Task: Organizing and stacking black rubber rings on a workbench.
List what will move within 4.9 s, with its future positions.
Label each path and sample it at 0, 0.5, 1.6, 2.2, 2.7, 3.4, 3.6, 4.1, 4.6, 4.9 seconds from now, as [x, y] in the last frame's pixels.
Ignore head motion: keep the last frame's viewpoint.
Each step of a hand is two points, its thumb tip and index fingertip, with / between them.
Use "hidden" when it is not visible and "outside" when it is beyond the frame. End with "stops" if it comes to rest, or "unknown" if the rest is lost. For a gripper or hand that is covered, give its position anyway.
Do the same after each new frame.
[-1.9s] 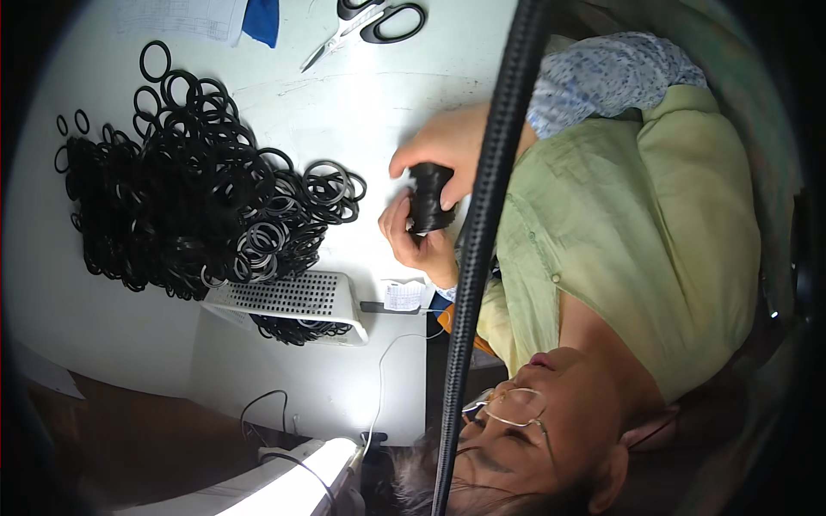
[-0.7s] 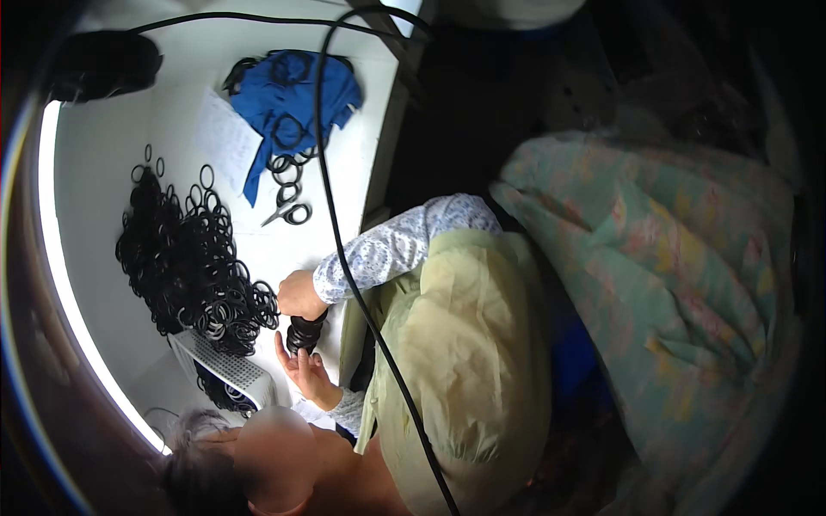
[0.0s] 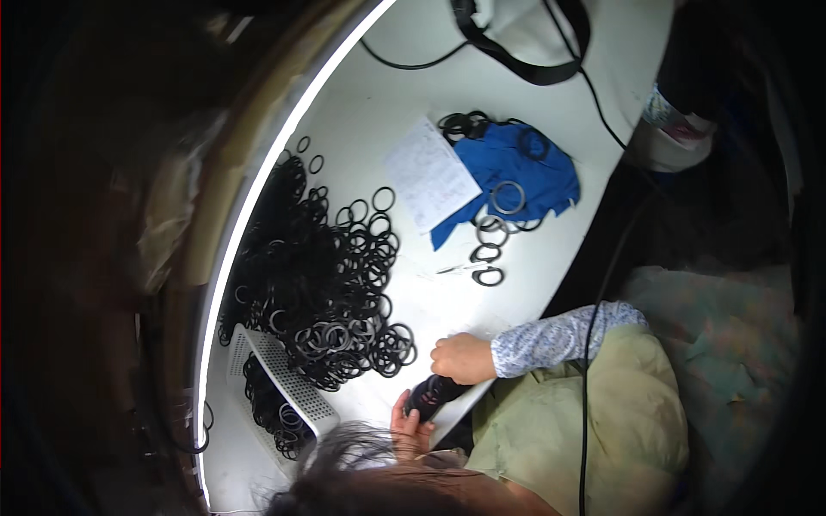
stack of black rubber rings: [435, 393] [452, 378] hidden [470, 331] [457, 361] [460, 361] [468, 360] [456, 369] [438, 376] [444, 378]
left hand: [416, 411]/[404, 390] [431, 404]/[417, 381] [384, 396]/[389, 384] [361, 432]/[362, 420] [428, 397]/[409, 388] [425, 397]/[422, 379] [454, 392]/[445, 374] [455, 377]/[436, 359] [434, 388]/[413, 382] [436, 393]/[417, 390]
right hand: [448, 374]/[446, 372] [473, 354]/[461, 353] [464, 364]/[450, 367] [484, 304]/[470, 305] [490, 306]/[472, 305] [474, 320]/[464, 317] [475, 320]/[465, 317] [468, 371]/[438, 348] [460, 353]/[435, 334] [467, 347]/[442, 331]

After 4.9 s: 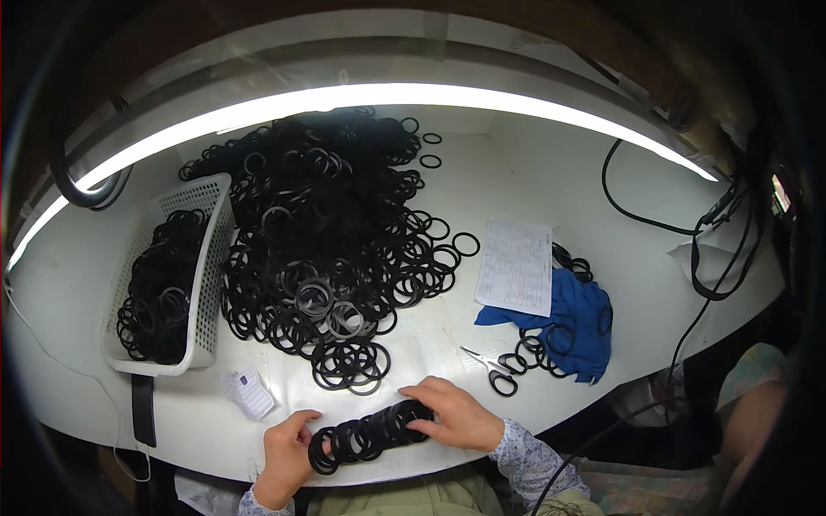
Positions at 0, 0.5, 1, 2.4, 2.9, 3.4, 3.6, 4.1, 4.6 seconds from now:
stack of black rubber rings: [369, 436] [352, 438] stops
left hand: [341, 441]/[313, 419] [289, 448]/[296, 424] [252, 410]/[217, 375] [244, 396]/[240, 371] [239, 388]/[238, 366] [242, 388]/[239, 366] [240, 387]/[238, 364] [238, 386]/[237, 364] [230, 385]/[233, 364]
right hand: [413, 424]/[403, 392] [401, 427]/[384, 405] [416, 410]/[392, 383] [409, 411]/[399, 391] stops

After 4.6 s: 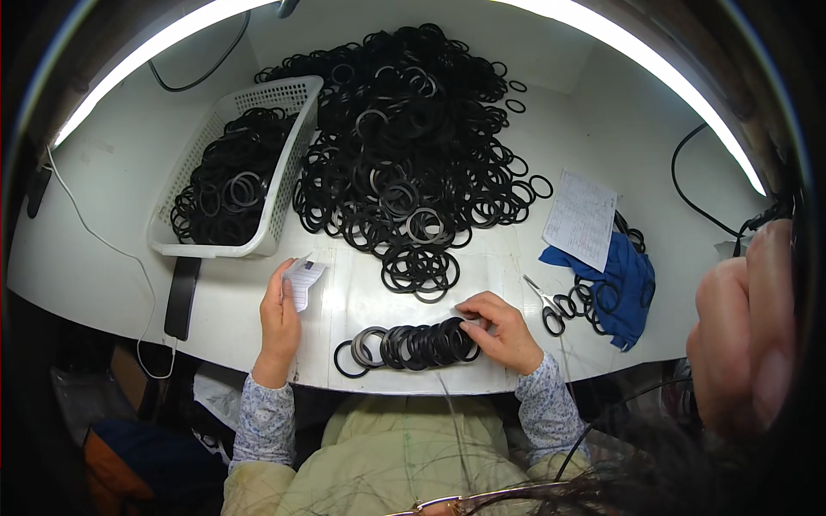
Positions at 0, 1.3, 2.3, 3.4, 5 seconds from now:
small white paper slip: [303, 281] [376, 309] [379, 308] [382, 310] [409, 330]
left hand: [286, 281]/[292, 261] [353, 307]/[366, 276] [353, 298]/[369, 282] [356, 299]/[376, 284] [385, 315]/[401, 301]
right hand: [467, 327]/[459, 309] [446, 305]/[433, 293] [420, 302]/[411, 277] [422, 310]/[422, 293] [457, 313]/[446, 285]

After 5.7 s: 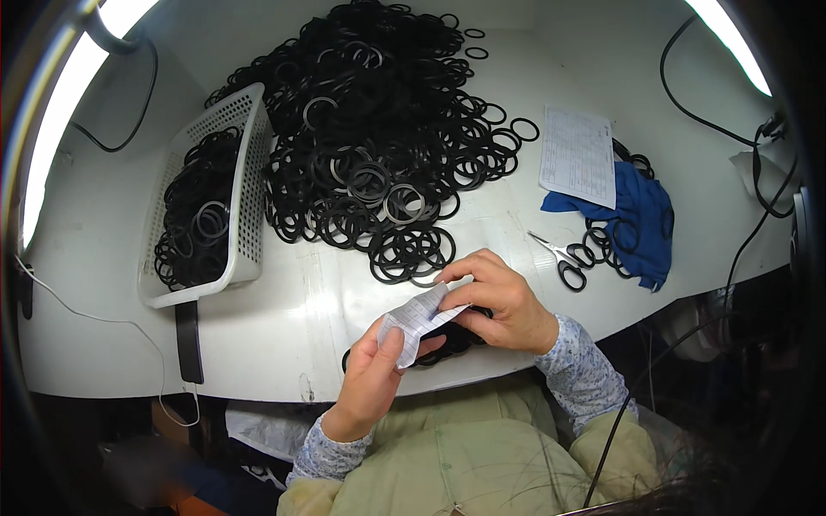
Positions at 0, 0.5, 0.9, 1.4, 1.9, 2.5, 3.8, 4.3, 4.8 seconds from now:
stack of black rubber rings: [452, 338] [452, 338] [452, 338] [452, 338] [452, 338] [452, 338] [457, 341] [429, 336] [425, 338]
small white paper slip: [419, 321] [408, 312] [401, 310] [414, 304] [337, 310] [208, 321] [213, 312] stops
left hand: [395, 330]/[419, 301] [413, 323]/[409, 305] [410, 319]/[404, 300] [401, 331]/[397, 305] [339, 328]/[328, 310] [219, 342]/[211, 344] [421, 372]/[404, 315] [338, 348]/[338, 323] [313, 341]/[324, 330]
right hand: [455, 317]/[449, 307] [436, 319]/[432, 288] [422, 317]/[427, 306] [420, 312]/[414, 294] [436, 315]/[425, 287] [506, 271]/[500, 258] [458, 336]/[441, 325] [493, 324]/[490, 314] [511, 324]/[504, 299]

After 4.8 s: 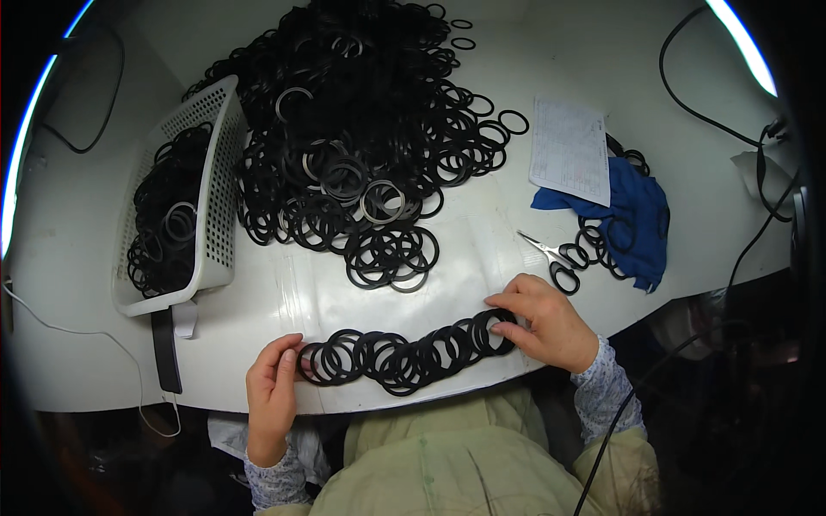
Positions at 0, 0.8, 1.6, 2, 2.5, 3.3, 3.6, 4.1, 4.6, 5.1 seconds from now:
stack of black rubber rings: [405, 357] [408, 355] [406, 352] [414, 351] [432, 343] [438, 357] [419, 332] [411, 331] [433, 344] [432, 348]
left hand: [290, 349]/[301, 336] [389, 385]/[379, 362] [330, 358]/[329, 338] [341, 364]/[343, 338] [369, 358]/[383, 325] [390, 362]/[411, 332] [347, 345]/[338, 305] [362, 352]/[352, 306] [408, 362]/[389, 307] [419, 374]/[396, 314]
right hand: [500, 329]/[493, 303] [440, 377]/[454, 340] [482, 309]/[485, 283] [481, 372]/[493, 300] [472, 362]/[479, 305] [462, 358]/[443, 310] [477, 362]/[451, 322] [456, 330]/[432, 290] [438, 333]/[426, 307] [443, 333]/[429, 314]

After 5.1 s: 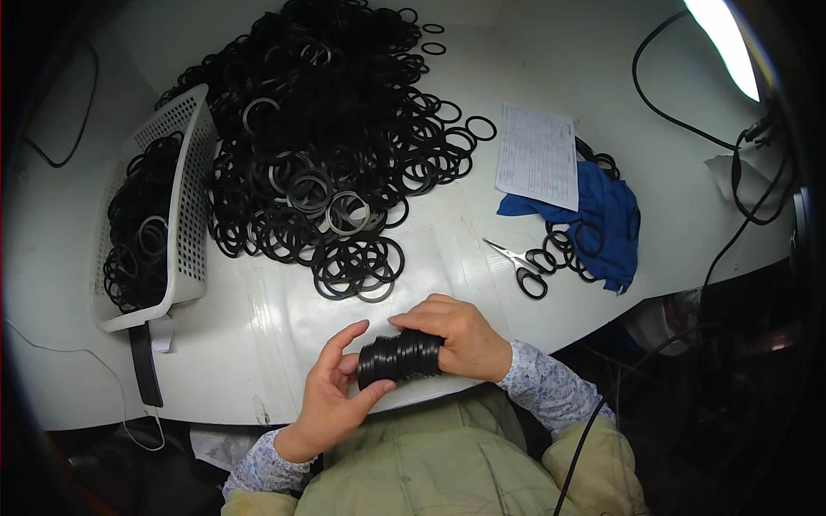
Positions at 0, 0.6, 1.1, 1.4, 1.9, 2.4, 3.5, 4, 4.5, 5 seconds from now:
stack of black rubber rings: [400, 357] [385, 360] [378, 359] [383, 357] [383, 357] [388, 364] [400, 361] [409, 364] [378, 347] [373, 361]
left hand: [390, 382]/[365, 324] [353, 376]/[337, 331] [279, 352]/[297, 345] [274, 353]/[286, 348] [294, 331]/[289, 334] [367, 392]/[355, 368] [307, 376]/[318, 349] [336, 382]/[353, 348] [313, 354]/[308, 319] [348, 377]/[331, 322]
right hand: [412, 341]/[397, 323] [424, 345]/[406, 327] [462, 337]/[453, 323] [469, 336]/[461, 315] [456, 344]/[457, 301] [420, 377]/[424, 346] [464, 363]/[471, 312] [477, 343]/[453, 313] [449, 374]/[420, 333] [408, 357]/[387, 324]

